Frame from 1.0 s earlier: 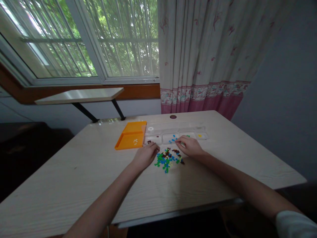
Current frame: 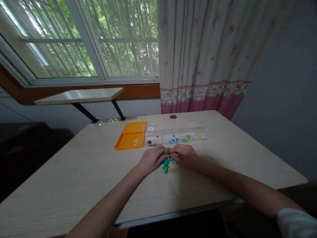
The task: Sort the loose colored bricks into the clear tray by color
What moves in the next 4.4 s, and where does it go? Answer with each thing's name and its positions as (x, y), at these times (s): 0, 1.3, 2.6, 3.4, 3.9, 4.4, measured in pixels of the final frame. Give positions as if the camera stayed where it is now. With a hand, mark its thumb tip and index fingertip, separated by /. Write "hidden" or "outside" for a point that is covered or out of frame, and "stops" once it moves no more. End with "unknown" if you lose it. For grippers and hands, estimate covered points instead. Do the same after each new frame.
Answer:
small brown brick: (167, 152) (155, 142) hidden hidden hidden hidden
small white brick: hidden hidden hidden (171, 154) (164, 150) (159, 146)
left hand: (168, 156)/(168, 155) (154, 145)/(155, 143) (164, 157)/(166, 156) (170, 158)/(171, 156) (163, 151)/(164, 151) (159, 147)/(158, 146)
right hand: (172, 155)/(170, 154) (181, 155)/(180, 155) (178, 156)/(178, 157) (172, 156)/(172, 158) (175, 153)/(175, 154) (176, 159)/(175, 157)

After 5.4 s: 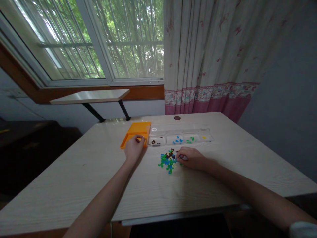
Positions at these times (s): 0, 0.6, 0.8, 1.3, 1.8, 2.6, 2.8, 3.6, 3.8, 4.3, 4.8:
small blue brick: hidden hidden hidden (174, 156) (174, 156) (184, 143) (184, 144) (183, 137) (182, 139) hidden hidden
left hand: (144, 138)/(142, 138) (167, 154)/(169, 154) (171, 159)/(172, 156) (172, 158)/(171, 157) (172, 158)/(172, 156) (159, 153)/(158, 155) (159, 155)/(161, 153) (160, 156)/(161, 157) (161, 156)/(161, 157) (169, 154)/(170, 157) (172, 155)/(171, 159)
right hand: (179, 160)/(178, 159) (178, 158)/(177, 158) (177, 157)/(176, 157) (177, 155)/(175, 155) (176, 158)/(175, 155) (186, 145)/(185, 143) (185, 146)/(184, 144) (184, 139)/(183, 136) (184, 140)/(183, 138) (175, 157)/(173, 153) (175, 158)/(175, 156)

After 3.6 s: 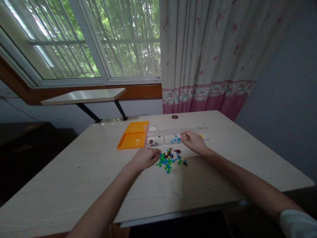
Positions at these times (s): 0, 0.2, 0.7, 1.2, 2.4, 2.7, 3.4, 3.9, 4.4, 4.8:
small blue brick: hidden hidden (169, 152) (171, 156) (183, 141) (182, 142) (181, 136) hidden hidden hidden
small green brick: hidden hidden hidden hidden hidden hidden hidden (168, 153) (170, 155) (175, 150)
left hand: (158, 156)/(160, 156) (159, 155)/(159, 156) (167, 154)/(168, 156) (170, 154)/(170, 159) (161, 156)/(165, 154) (162, 157)/(165, 155) (165, 155)/(165, 153) (167, 156)/(167, 155) (169, 157)/(168, 157) (160, 157)/(159, 159)
right hand: (182, 138)/(181, 135) (183, 139)/(181, 137) (173, 156)/(171, 153) (174, 157)/(173, 155) (184, 143)/(184, 142) (184, 143)/(184, 142) (182, 138)/(182, 137) (172, 159)/(169, 155) (173, 159)/(171, 156) (177, 152)/(176, 150)

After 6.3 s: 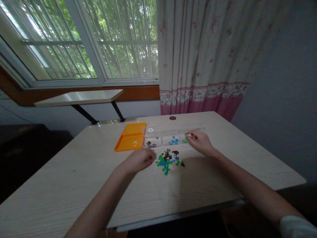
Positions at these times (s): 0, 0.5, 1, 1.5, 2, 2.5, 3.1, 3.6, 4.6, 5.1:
small green brick: hidden hidden hidden (166, 156) (168, 156) (184, 141) (184, 140) (185, 135) hidden hidden
left hand: (152, 160)/(156, 160) (151, 158)/(152, 159) (153, 158)/(154, 159) (165, 161)/(165, 162) (164, 158)/(165, 157) (155, 162)/(158, 158) (160, 161)/(162, 161) (160, 158)/(162, 158) (168, 162)/(169, 159) (164, 159)/(163, 158)
right hand: (188, 136)/(186, 135) (184, 142)/(182, 142) (175, 158)/(173, 159) (171, 163)/(168, 160) (172, 160)/(170, 158) (186, 141)/(185, 139) (185, 141)/(184, 139) (186, 138)/(185, 137) (171, 161)/(170, 159) (173, 158)/(171, 156)

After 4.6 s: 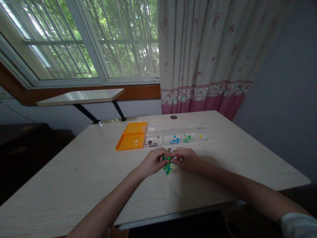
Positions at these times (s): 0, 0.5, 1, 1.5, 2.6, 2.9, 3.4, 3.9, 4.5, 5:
small green brick: (169, 158) (172, 156) (179, 145) (181, 143) hidden hidden hidden hidden hidden hidden
small green brick: hidden hidden hidden hidden hidden (169, 155) (170, 156) (182, 140) (184, 139) (185, 134)
left hand: (169, 161)/(171, 158) (165, 159)/(164, 157) (155, 164)/(156, 161) (156, 162)/(157, 162) (165, 153)/(166, 156) (168, 155)/(168, 159) (169, 156)/(168, 160) (158, 160)/(160, 159) stops
right hand: (172, 160)/(171, 158) (174, 157)/(173, 155) (182, 147)/(179, 145) (183, 145)/(180, 143) (176, 151)/(174, 150) (173, 158)/(170, 155) (172, 158)/(171, 156) (185, 142)/(184, 139) (186, 141)/(184, 139) (187, 136)/(186, 135)

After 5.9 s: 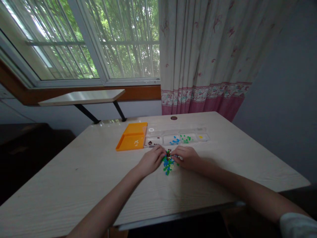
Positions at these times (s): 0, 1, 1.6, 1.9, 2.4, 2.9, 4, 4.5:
small blue brick: (170, 155) (179, 144) (182, 142) (183, 142) (180, 135) hidden hidden hidden
left hand: (165, 154)/(166, 156) (168, 168)/(171, 163) (168, 169)/(170, 169) (169, 170)/(173, 168) (170, 167)/(172, 169) (169, 155)/(169, 156) (168, 155)/(168, 154) (163, 152)/(164, 151)
right hand: (173, 157)/(172, 157) (182, 145)/(180, 145) (184, 143)/(183, 143) (184, 143)/(183, 142) (182, 137)/(181, 136) (177, 143)/(176, 143) (172, 157)/(170, 154) (176, 151)/(174, 150)

